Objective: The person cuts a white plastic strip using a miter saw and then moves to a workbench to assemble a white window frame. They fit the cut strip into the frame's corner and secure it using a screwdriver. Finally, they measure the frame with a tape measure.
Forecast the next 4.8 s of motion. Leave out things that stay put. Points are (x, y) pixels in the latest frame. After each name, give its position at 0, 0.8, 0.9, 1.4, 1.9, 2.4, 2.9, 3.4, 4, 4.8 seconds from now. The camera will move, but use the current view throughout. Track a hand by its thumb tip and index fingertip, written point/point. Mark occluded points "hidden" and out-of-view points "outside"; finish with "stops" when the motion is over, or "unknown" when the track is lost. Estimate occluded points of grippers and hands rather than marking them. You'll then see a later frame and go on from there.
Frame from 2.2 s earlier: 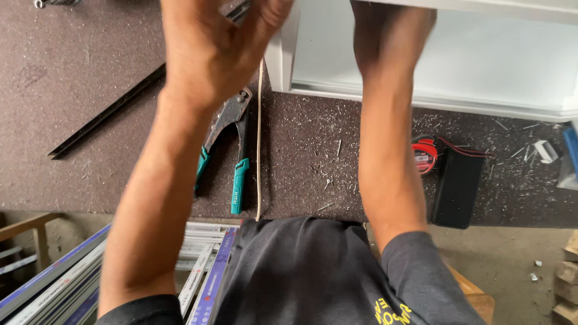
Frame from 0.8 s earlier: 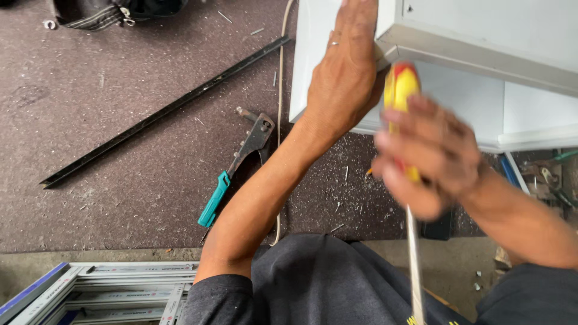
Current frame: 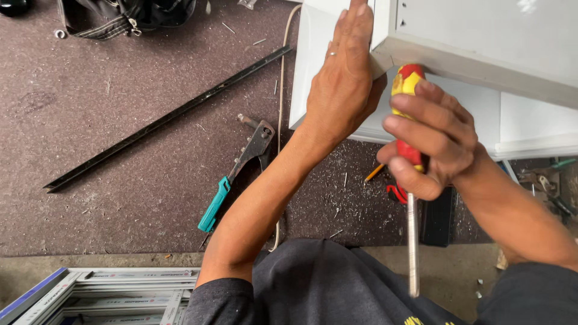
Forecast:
yellow and red screwdriver: (411, 158) (380, 144) (374, 142) (347, 175) (351, 179) stops
left hand: (374, 75)/(360, 15) (393, 80)/(367, 27) (388, 81)/(368, 34) (348, 140)/(342, 123) (387, 73)/(342, 28) (388, 77)/(357, 20) (389, 80)/(361, 23) (380, 78)/(355, 25) (379, 78)/(357, 24) (384, 62)/(357, 9)
right hand: (373, 178)/(396, 187) (400, 134)/(398, 127) (385, 124)/(388, 118) (359, 156)/(345, 157) (390, 112)/(383, 107) (410, 75)/(389, 64) (408, 78)/(386, 71) (398, 77)/(388, 67) (407, 76)/(406, 59) (478, 104)/(453, 64)

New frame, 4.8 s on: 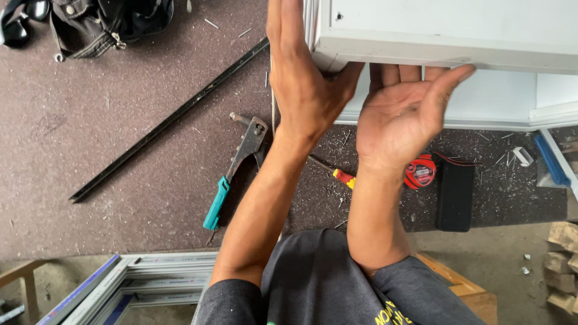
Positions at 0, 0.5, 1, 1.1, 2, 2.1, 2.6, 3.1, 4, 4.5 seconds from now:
yellow and red screwdriver: (343, 177) (343, 177) (343, 177) (343, 177) (343, 177) (343, 177) (343, 177) (343, 177) (295, 191) (288, 190)
left hand: (353, 48)/(292, 2) (345, 50)/outside (351, 52)/outside (351, 70)/outside (369, 79)/(397, 6) (368, 79)/(395, 7) (307, 109)/(266, 55) (325, 92)/(293, 48) (320, 105)/(303, 60) (319, 104)/(295, 53)
right hand: (464, 87)/(438, 39) (468, 71)/(448, 26) (435, 80)/(414, 37) (396, 77)/(381, 40) (309, 80)/(337, 59) (308, 84)/(337, 62) (305, 127)/(308, 110) (287, 118)/(296, 99) (299, 192)/(289, 192) (297, 189)/(290, 189)

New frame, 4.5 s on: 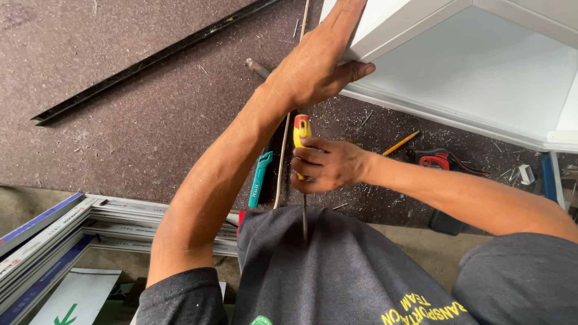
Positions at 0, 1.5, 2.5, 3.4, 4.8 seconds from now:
yellow and red screwdriver: (302, 162) (357, 56) (408, 143) (367, 132) hidden
left hand: (367, 70)/outside (336, 81)/(331, 57) (337, 81)/(331, 56) (340, 78)/(328, 41) (445, 33)/outside
right hand: (308, 163)/(303, 163) (372, 37)/(368, 34) (336, 172)/(332, 170) (317, 149)/(317, 146) (427, 195)/(441, 222)

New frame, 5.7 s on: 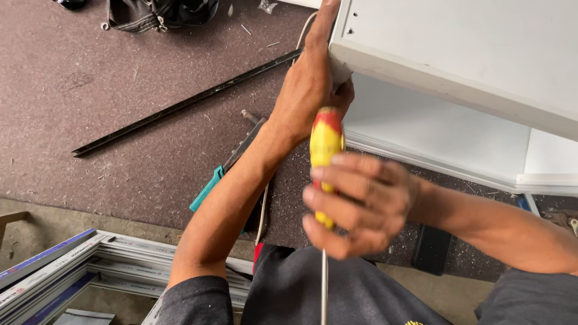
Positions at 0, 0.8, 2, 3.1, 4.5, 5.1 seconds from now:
yellow and red screwdriver: (325, 190) (341, 197) (379, 76) (379, 79) hidden hidden
left hand: (346, 84)/(324, 13) (343, 96)/(305, 70) (347, 68)/(321, 64) (351, 65)/(317, 58) (367, 78)/(337, 27) (377, 76)/(345, 29)
right hand: (315, 197)/(311, 205) (335, 202)/(337, 177) (376, 76)/(370, 63) (378, 83)/(369, 57) (357, 79)/(347, 73) (349, 82)/(349, 83)

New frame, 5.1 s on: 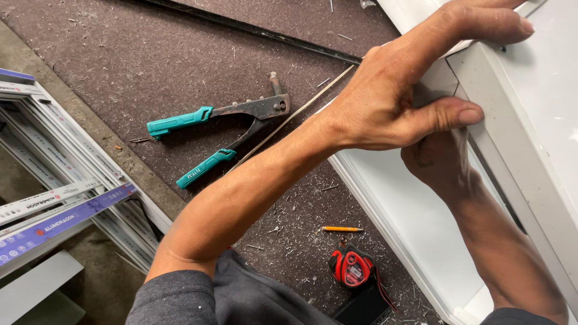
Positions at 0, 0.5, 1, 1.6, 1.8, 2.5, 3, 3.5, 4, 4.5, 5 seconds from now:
yellow and red screwdriver: hidden hidden (377, 157) (384, 176) (363, 182) (304, 199) (304, 199) (304, 199) (304, 199) (321, 229) (307, 218)
left hand: (472, 125)/(491, 41) (453, 131)/(483, 35) (459, 130)/(481, 36) (420, 124)/(432, 54) (346, 132)/(348, 84) (406, 95)/(426, 60) (407, 101)/(428, 63) (408, 107)/(428, 64) (407, 108)/(431, 60) (342, 151)/(359, 139) (300, 221)/(304, 213)
right hand: (408, 116)/(409, 116) (390, 123)/(387, 135) (385, 124)/(381, 129) (388, 160)/(376, 154) (310, 190)/(311, 191) (471, 130)/(469, 106) (462, 144)/(479, 129) (463, 144)/(466, 130) (457, 134)/(455, 125) (364, 254)/(374, 252) (331, 307)/(355, 299)

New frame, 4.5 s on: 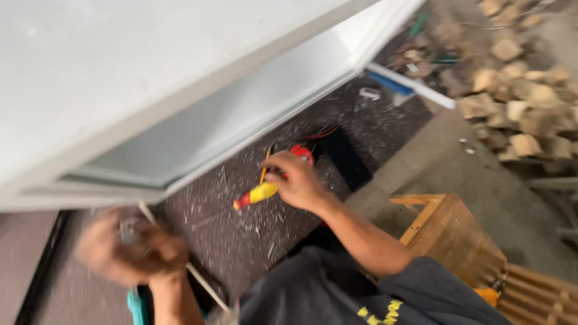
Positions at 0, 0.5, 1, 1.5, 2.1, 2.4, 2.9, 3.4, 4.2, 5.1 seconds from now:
yellow and red screwdriver: (250, 198) (252, 195) (359, 129) (511, 35) (501, 17) (498, 17) (519, 37) (446, 74) (379, 100) (387, 99)
left hand: (137, 217)/(118, 211) (248, 208)/(241, 203) (409, 103)/(414, 90) outside outside outside outside (417, 24)/(412, 9) (357, 81)/(368, 48) (357, 77)/(367, 44)
right hand: (270, 169)/(268, 160) (313, 201)/(308, 181) (387, 128)/(388, 116) (536, 27)/(539, 25) (530, 9)/(539, 9) (530, 12)/(539, 9) (540, 15)/(549, 15) (464, 72)/(462, 67) (397, 98)/(394, 100) (399, 93)/(397, 95)

